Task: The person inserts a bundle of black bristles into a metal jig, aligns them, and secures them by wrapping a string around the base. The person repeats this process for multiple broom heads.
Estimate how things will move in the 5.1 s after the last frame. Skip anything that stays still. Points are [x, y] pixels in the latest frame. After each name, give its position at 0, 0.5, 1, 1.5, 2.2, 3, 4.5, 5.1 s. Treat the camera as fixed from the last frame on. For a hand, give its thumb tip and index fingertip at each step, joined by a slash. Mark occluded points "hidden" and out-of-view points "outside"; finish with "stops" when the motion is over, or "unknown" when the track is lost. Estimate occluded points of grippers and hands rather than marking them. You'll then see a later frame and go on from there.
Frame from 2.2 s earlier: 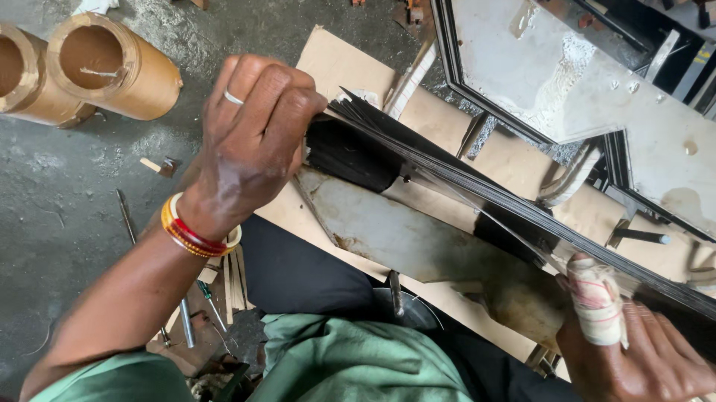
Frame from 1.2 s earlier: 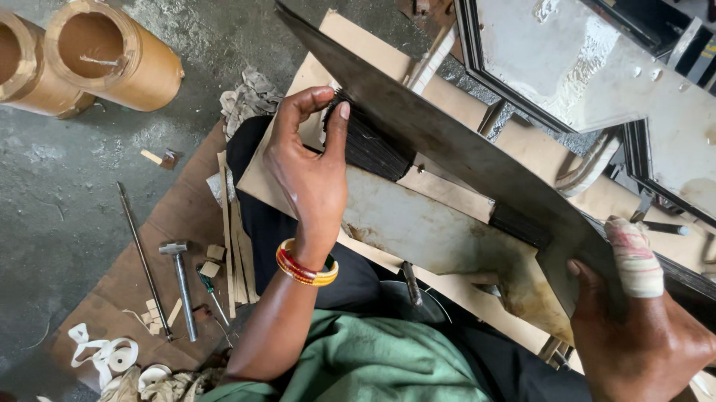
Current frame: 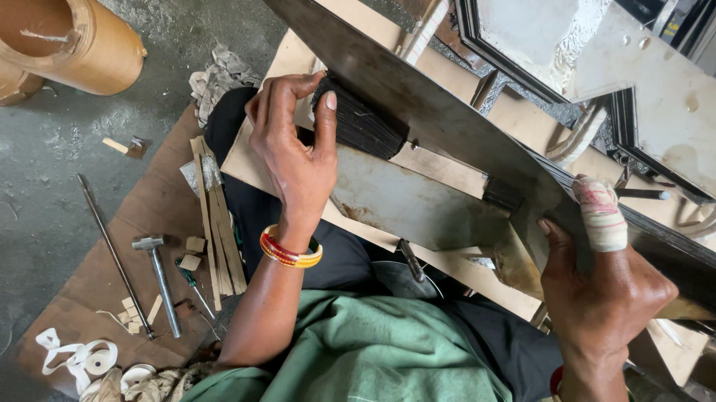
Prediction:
long notched metal sheet: [515, 168] [513, 174] [496, 164] [476, 163] [484, 159] [504, 184] hidden hidden
left hand: [328, 94]/[319, 82] [327, 95]/[314, 86] [345, 86]/[325, 46] [266, 71]/[282, 75] [314, 110]/[309, 93] [535, 187]/[530, 190] [456, 171]/[531, 117] [472, 165]/[529, 111]
right hand: [550, 216]/[589, 184] [557, 219]/[574, 183] [554, 213]/[568, 166] [593, 210]/[631, 188] [610, 223]/[625, 213] [600, 245]/[609, 226] [625, 229]/[633, 206] [610, 238]/[645, 208]

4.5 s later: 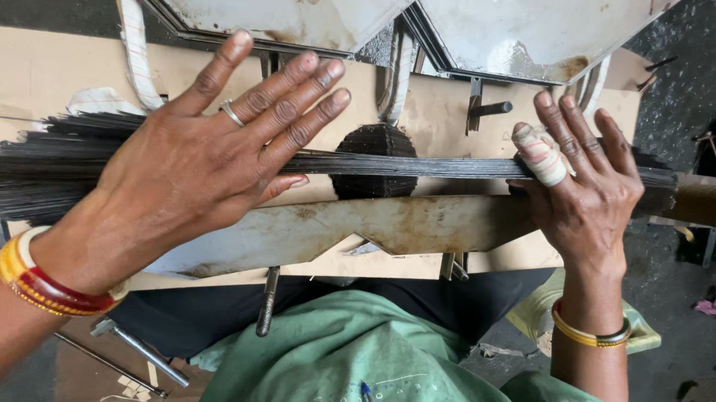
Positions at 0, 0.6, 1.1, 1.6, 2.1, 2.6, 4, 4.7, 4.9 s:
long notched metal sheet: [356, 217] [356, 217] [375, 221] [405, 257] [478, 228] [505, 196] [442, 200] [423, 198] [420, 185]
left hand: [297, 189]/[338, 94] [297, 188]/[330, 91] [334, 249]/[340, 199] [305, 278]/[312, 258] [442, 236]/[436, 219] [440, 211]/[434, 200] [419, 190]/[406, 202] [403, 185]/[394, 197] [391, 170]/[390, 178]
right hand: [514, 151]/[512, 122] [509, 159]/[529, 116] [490, 237]/[509, 201] [593, 268]/[593, 242] outside outside [697, 207]/[690, 189] [674, 205]/[667, 181] [678, 211]/[671, 187]

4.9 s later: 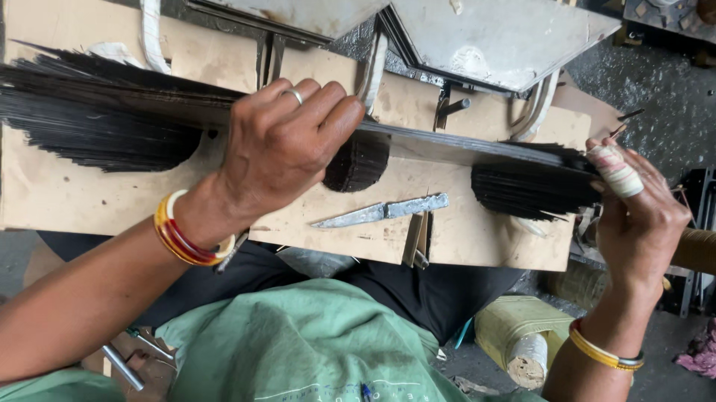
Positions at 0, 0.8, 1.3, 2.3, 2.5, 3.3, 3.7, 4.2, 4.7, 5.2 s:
long notched metal sheet: [414, 11] [414, 11] [414, 11] [414, 11] [414, 11] [402, 25] [393, 12] [351, 241] [324, 191] [268, 190]
left hand: [340, 111]/[337, 115] [282, 140]/[286, 66] [263, 135]/[274, 60] [254, 147]/[253, 78] [261, 134]/[243, 75] [373, 73]/outside [391, 59]/outside [321, 256]/[324, 250] [25, 160]/[24, 176] outside
right hand: [609, 177]/[595, 150] [470, 154]/[420, 141] [455, 172]/[394, 141] [449, 144]/[394, 137] [446, 144]/[398, 134] [412, 75]/outside [420, 61]/outside [493, 217]/[502, 183] [477, 220]/[463, 189] [430, 190]/[430, 156]

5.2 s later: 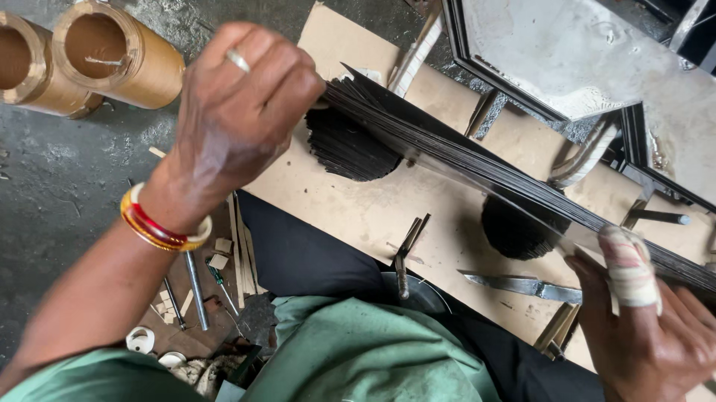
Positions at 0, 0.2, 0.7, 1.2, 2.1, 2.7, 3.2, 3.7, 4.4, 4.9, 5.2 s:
long notched metal sheet: [526, 210] [535, 225] [538, 218] [539, 206] [536, 214] [525, 216] [487, 176] [469, 182] [482, 182] hidden hidden
left hand: [308, 72]/[305, 74] [289, 109]/[240, 76] [341, 113]/[325, 99] [353, 121]/[335, 107] [350, 118]/[331, 110] [343, 123]/[324, 109] [333, 84]/[323, 65] [311, 104]/[311, 95] [290, 85]/[283, 84] [549, 186]/[555, 170] [520, 184]/[514, 187]
right hand: [588, 269]/[617, 240] [591, 288]/[621, 262] [591, 301]/[630, 281] [586, 288]/[629, 269] [566, 281]/[615, 259] [584, 273]/[624, 238] [611, 248]/[675, 214] [625, 252]/[668, 238] [610, 245]/[639, 232] [621, 239]/[627, 227] [612, 242]/[622, 231]

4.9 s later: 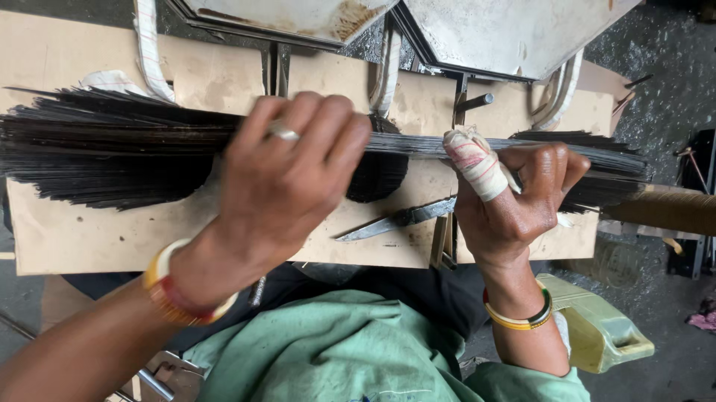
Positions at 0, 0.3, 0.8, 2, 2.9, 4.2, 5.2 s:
long notched metal sheet: [447, 13] [447, 13] [447, 13] [447, 13] [447, 13] [447, 13] [400, 10]
left hand: [353, 140]/[341, 123] [340, 142]/[333, 151] [278, 169]/[308, 75] [318, 167]/[355, 77] [231, 173]/[232, 60] [273, 266]/[247, 66] [369, 63]/outside
right hand: [463, 148]/[453, 139] [463, 150]/[458, 141] [471, 174]/[504, 100] [481, 150]/[491, 110] [494, 157]/[547, 101] [507, 200]/[556, 164] [410, 76]/outside

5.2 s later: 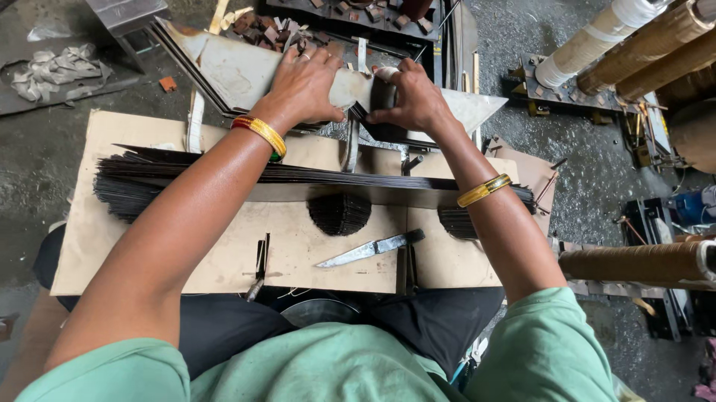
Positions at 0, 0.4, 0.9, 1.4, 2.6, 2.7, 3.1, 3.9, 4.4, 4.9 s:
long notched metal sheet: [358, 87] [370, 73] [411, 195] [433, 166] [433, 163] [433, 160] [427, 153] [426, 166] [451, 160] [444, 158]
left hand: [341, 121]/[336, 60] [354, 107]/[354, 28] [330, 213]/[322, 193] [347, 200]/[342, 184] [361, 188]/[358, 175] [363, 183]/[355, 171] [377, 171]/[363, 154] [372, 187]/[358, 170] [424, 161]/[406, 160] [417, 161]/[407, 156]
right hand: [371, 126]/[382, 70] [386, 111]/[406, 41] [457, 204]/[468, 185] [557, 166]/[553, 154] [563, 174]/[550, 164] [559, 173]/[547, 164] [565, 169]/[552, 163] [567, 169]/[552, 161] [565, 172]/[551, 159] [561, 168]/[551, 155]

